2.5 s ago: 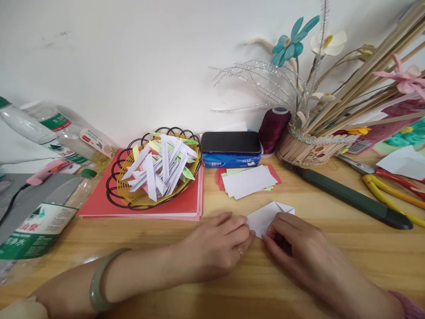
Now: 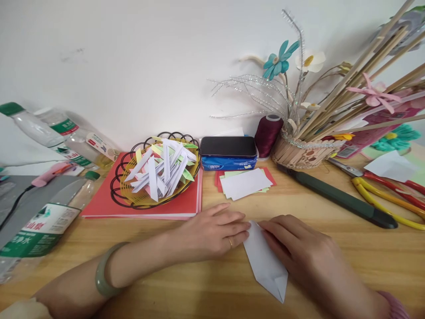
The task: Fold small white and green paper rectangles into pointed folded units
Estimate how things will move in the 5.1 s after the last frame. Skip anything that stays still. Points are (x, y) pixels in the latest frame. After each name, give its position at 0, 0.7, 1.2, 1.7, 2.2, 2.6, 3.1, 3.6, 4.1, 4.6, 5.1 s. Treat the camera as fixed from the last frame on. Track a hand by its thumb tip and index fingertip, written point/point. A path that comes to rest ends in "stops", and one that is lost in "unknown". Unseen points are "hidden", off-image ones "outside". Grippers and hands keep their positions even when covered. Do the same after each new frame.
white paper folded into a pointed unit: (266, 261) (263, 262) (262, 263) (260, 262) (261, 261) (257, 263) (252, 228) (249, 225) stops
left hand: (238, 238)/(249, 233) (241, 240)/(252, 231) (242, 236)/(256, 231) (244, 238)/(254, 230) (243, 239)/(252, 230) (228, 226)/(254, 233) (242, 235)/(238, 240) (241, 239)/(236, 241) (239, 231)/(237, 238) (237, 231)/(234, 236) (234, 232)/(235, 232)
right hand: (271, 235)/(260, 230) (282, 247)/(262, 245) (272, 244)/(263, 246) (266, 239)/(252, 233) (291, 256)/(260, 239) (272, 244)/(258, 243) (275, 237)/(266, 237) (269, 227)/(273, 236) (268, 225)/(272, 234) (267, 222)/(273, 232) (273, 226)/(265, 232)

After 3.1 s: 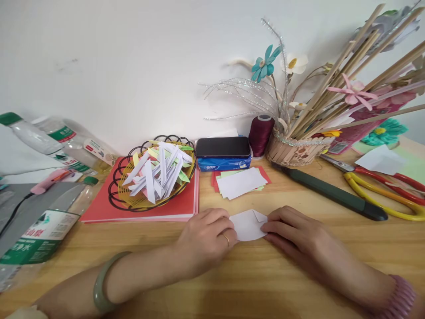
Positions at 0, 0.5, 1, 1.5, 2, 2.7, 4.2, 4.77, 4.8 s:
left hand: (237, 233)/(234, 238) (237, 237)/(232, 239) (235, 229)/(233, 236) (233, 230)/(231, 234) (231, 231)/(231, 230) (233, 254)/(244, 238) (233, 265)/(232, 245) (228, 264)/(227, 247) (228, 264)/(226, 247)
right hand: (269, 233)/(262, 234) (264, 224)/(268, 232) (263, 222)/(267, 231) (262, 219)/(269, 229) (268, 222)/(261, 229) (284, 256)/(255, 237) (292, 258)/(260, 236) (298, 254)/(267, 234) (297, 254)/(266, 234)

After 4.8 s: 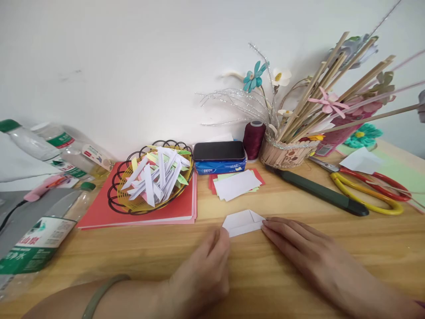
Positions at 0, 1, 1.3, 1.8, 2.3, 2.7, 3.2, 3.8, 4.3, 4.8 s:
white paper folded into a pointed unit: (243, 222) (255, 265) (261, 261) (245, 220) (243, 218) (243, 216) (242, 214) (239, 213) stops
left hand: (226, 263)/(224, 247) (240, 250)/(235, 226) (250, 273)/(249, 259) (230, 226)/(233, 227) (236, 224)/(234, 228) (235, 222)/(235, 228) (230, 218)/(231, 224) (226, 222)/(228, 219) (227, 233)/(237, 221) (225, 231)/(230, 222)
right hand: (289, 249)/(261, 232) (277, 261)/(250, 262) (288, 223)/(277, 222) (264, 225)/(251, 214) (260, 218)/(255, 222) (259, 212)/(257, 220) (256, 209)/(254, 213) (250, 247)/(235, 217) stops

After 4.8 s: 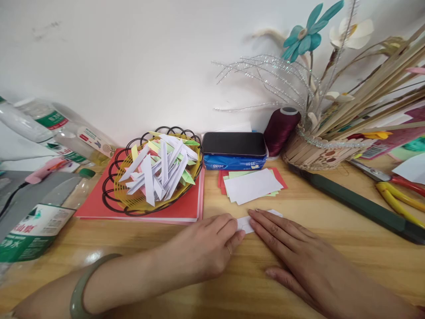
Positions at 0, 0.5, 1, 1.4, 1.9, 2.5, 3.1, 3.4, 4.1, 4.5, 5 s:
white paper folded into a pointed unit: (252, 222) (257, 221) (263, 229) (262, 229) (255, 224) (255, 231) stops
left hand: (235, 242)/(241, 230) (239, 245)/(249, 233) (243, 256)/(254, 242) (243, 257)/(253, 241) (244, 247)/(256, 236) (236, 245)/(254, 232) (232, 247)/(255, 234) (231, 250)/(256, 236) (219, 254)/(261, 259) (243, 270)/(259, 256) (242, 284)/(256, 257)
right hand: (265, 266)/(250, 223) (278, 245)/(262, 213) (276, 222)/(278, 227) (278, 221)/(276, 229) (278, 248)/(257, 231) (282, 258)/(258, 237) (289, 261)/(261, 237) (287, 260)/(261, 234) (283, 243)/(265, 212) (268, 277)/(250, 226) (269, 263)/(255, 212)

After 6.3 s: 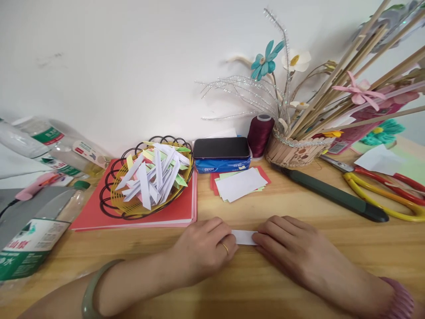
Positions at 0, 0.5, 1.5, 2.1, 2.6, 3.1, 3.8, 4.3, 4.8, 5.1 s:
white paper folded into a pointed unit: (244, 237) (245, 232) (244, 224) (242, 225) (246, 224) (237, 226) (242, 244) (248, 245) (254, 239) (253, 232)
left hand: (236, 239)/(230, 243) (231, 226)/(228, 231) (239, 226)/(234, 228) (220, 250)/(224, 235) (219, 244)/(222, 233) (224, 227)/(221, 231) (234, 240)/(232, 252) (245, 240)/(245, 237) (234, 238)/(234, 250) (219, 229)/(221, 232)
right hand: (261, 247)/(260, 250) (259, 226)/(261, 233) (278, 241)/(250, 222) (287, 244)/(256, 221) (300, 243)/(266, 220) (254, 234)/(244, 225) (256, 241)/(260, 252) (259, 241)/(264, 260) (271, 236)/(282, 249) (281, 224)/(285, 236)

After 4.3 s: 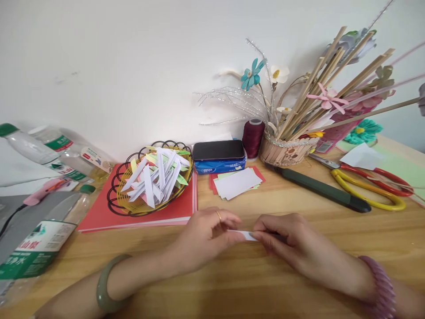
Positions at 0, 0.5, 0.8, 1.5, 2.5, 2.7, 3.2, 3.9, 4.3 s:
white paper folded into a pointed unit: (244, 235) (249, 229) (247, 220) hidden hidden hidden hidden hidden hidden
white paper rectangle: (238, 183) (238, 183) (238, 183) (238, 183) (238, 187) (239, 173) (260, 232) (254, 225) (253, 226)
left hand: (241, 230)/(242, 229) (232, 229)/(232, 241) (216, 217)/(219, 222) (217, 220)/(217, 217) (236, 219)/(238, 217) (235, 212)/(241, 208) (255, 247)/(250, 244) (234, 231)/(239, 222) (235, 232)/(237, 230)
right hand: (254, 230)/(259, 248) (264, 225)/(275, 237) (272, 213)/(277, 225) (260, 195)/(250, 184) (251, 181)/(251, 187) (254, 176)/(253, 183) (282, 239)/(270, 240) (276, 219)/(281, 228) (272, 215)/(278, 226)

